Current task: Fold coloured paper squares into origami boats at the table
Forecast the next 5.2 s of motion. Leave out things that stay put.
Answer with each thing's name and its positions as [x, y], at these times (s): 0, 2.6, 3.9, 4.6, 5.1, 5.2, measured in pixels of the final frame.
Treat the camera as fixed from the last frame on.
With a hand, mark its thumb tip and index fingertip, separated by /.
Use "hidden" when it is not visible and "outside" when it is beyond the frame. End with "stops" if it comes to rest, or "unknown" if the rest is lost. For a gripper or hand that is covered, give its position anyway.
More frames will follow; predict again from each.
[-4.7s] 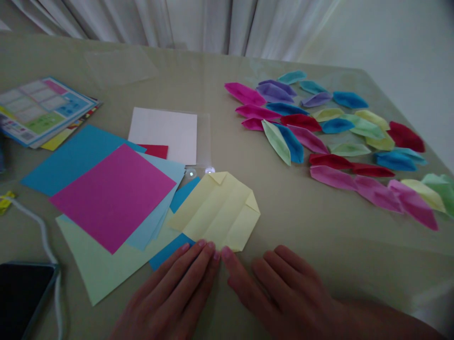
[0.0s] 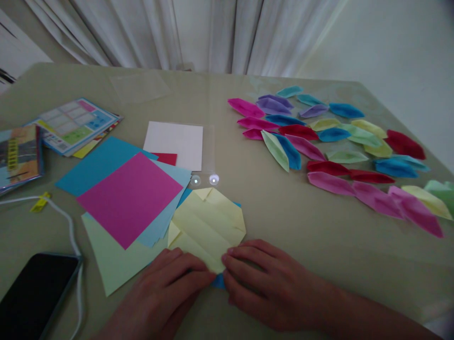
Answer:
pale yellow origami paper: [207, 229] [207, 227] [207, 228] [211, 234] [213, 251] [213, 250]
left hand: [205, 282]/[217, 280] [198, 310]/[216, 286] [194, 291]/[207, 287] [171, 248]/[184, 223] [187, 258]/[187, 249] [189, 258]/[189, 251]
right hand: [230, 289]/[226, 281] [232, 289]/[224, 275] [231, 297]/[224, 278] [231, 276]/[229, 268] [244, 245]/[242, 244] [241, 243]/[238, 237]

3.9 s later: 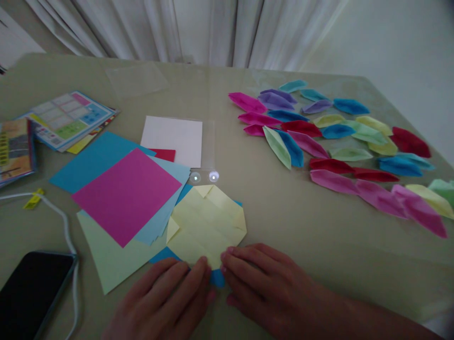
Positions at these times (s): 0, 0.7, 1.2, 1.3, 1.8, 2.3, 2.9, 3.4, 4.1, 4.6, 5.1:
pale yellow origami paper: [206, 226] [210, 232] [212, 249] [212, 249] [210, 252] [209, 254] [209, 254] [209, 254] [209, 254] [209, 254] [212, 260]
left hand: [192, 290]/[206, 286] [169, 247]/[183, 221] [186, 257]/[186, 248] [187, 257]/[188, 249] [188, 252]/[183, 237] [187, 252]/[183, 243] [187, 251]/[185, 243] [188, 252]/[186, 243] [188, 255]/[187, 245] [188, 253]/[186, 244] [187, 263]/[189, 252]
right hand: [230, 296]/[223, 277] [231, 275]/[228, 266] [244, 244]/[241, 242] [241, 242]/[237, 235] [233, 239]/[236, 232] [230, 249]/[232, 232] [231, 249]/[231, 232] [232, 251]/[232, 234] [232, 250]/[231, 233] [232, 250]/[231, 232] [234, 255]/[232, 239]

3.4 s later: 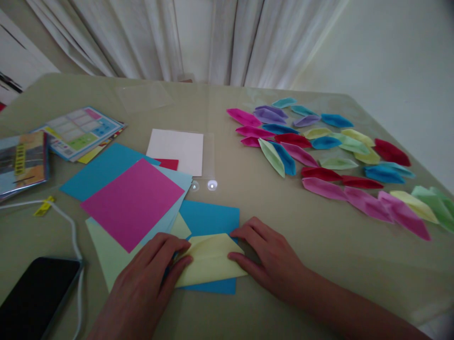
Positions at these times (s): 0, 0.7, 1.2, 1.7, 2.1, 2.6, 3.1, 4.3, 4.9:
pale yellow origami paper: [209, 259] [209, 259] [210, 259] [212, 264] [216, 263] [247, 211] [242, 217] [246, 263] [255, 292]
blue paper square: [207, 230] [207, 230] [207, 230] [207, 230] [207, 230] [203, 223] [211, 176] stops
pile of coloured paper squares with magenta on top: [133, 203] [133, 203] [133, 203] [133, 203] [133, 203] [133, 202] [139, 170] stops
left hand: [190, 257]/[188, 249] [190, 259]/[189, 250] [190, 257]/[188, 249] [189, 267]/[191, 256] [192, 270]/[192, 255] [206, 280]/[214, 241] [189, 208]/[201, 187] [241, 257]/[237, 266] [240, 260]/[236, 266]
right hand: [231, 256]/[231, 239] [231, 255]/[230, 239] [231, 255]/[230, 238] [234, 259]/[231, 243] [241, 252]/[243, 252] [274, 203]/[271, 209] [267, 209]/[267, 217] [258, 255]/[253, 259] [252, 254]/[265, 275]

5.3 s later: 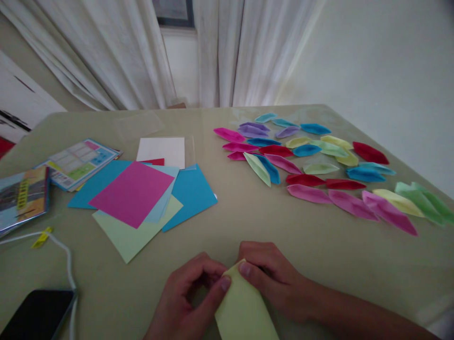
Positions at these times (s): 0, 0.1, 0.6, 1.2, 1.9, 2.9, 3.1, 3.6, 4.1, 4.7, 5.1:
pale yellow origami paper: [243, 307] [239, 302] [226, 279] [224, 251] [236, 207] [225, 191] [224, 191] [222, 193] stops
left hand: [230, 274]/[228, 284] [223, 267]/[220, 275] [211, 253]/[212, 257] [200, 233]/[204, 227] [232, 216]/[235, 196] [230, 215]/[233, 198] [233, 221]/[234, 213] [237, 215]/[233, 212] [237, 211]/[232, 212] [232, 207]/[229, 209] [233, 209]/[230, 211]
right hand: [237, 269]/[252, 287] [234, 279]/[249, 291] [230, 272]/[247, 288] [241, 223]/[254, 244] [244, 192]/[242, 197] [240, 210]/[237, 206] [240, 215]/[240, 208] [251, 201]/[246, 210] [250, 203]/[244, 209] [242, 210]/[241, 208] [242, 210]/[241, 211]

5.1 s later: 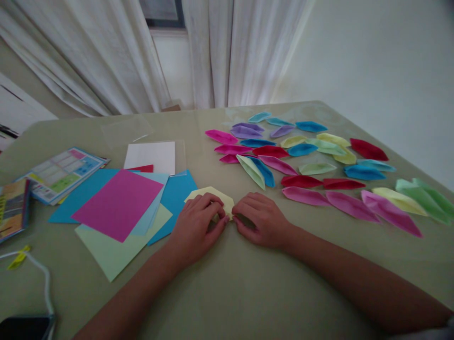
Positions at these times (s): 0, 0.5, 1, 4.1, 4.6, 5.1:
left hand: [225, 217]/[223, 218] [223, 215]/[223, 216] [222, 215]/[222, 217] [137, 260]/[133, 237] [223, 216]/[224, 213] [219, 218]/[220, 221]

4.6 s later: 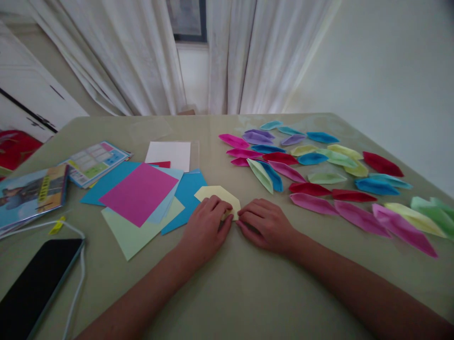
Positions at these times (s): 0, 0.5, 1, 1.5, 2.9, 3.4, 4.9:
left hand: [231, 214]/[232, 212] [227, 215]/[228, 218] [225, 215]/[229, 216] [225, 218]/[231, 214] [226, 215]/[223, 222] [223, 214]/[227, 211] [199, 197]/[211, 189]
right hand: [239, 222]/[240, 224] [244, 219]/[239, 219] [249, 218]/[241, 221] [246, 221]/[241, 223] [243, 221]/[238, 221] [245, 229]/[238, 225] [243, 223]/[238, 208]

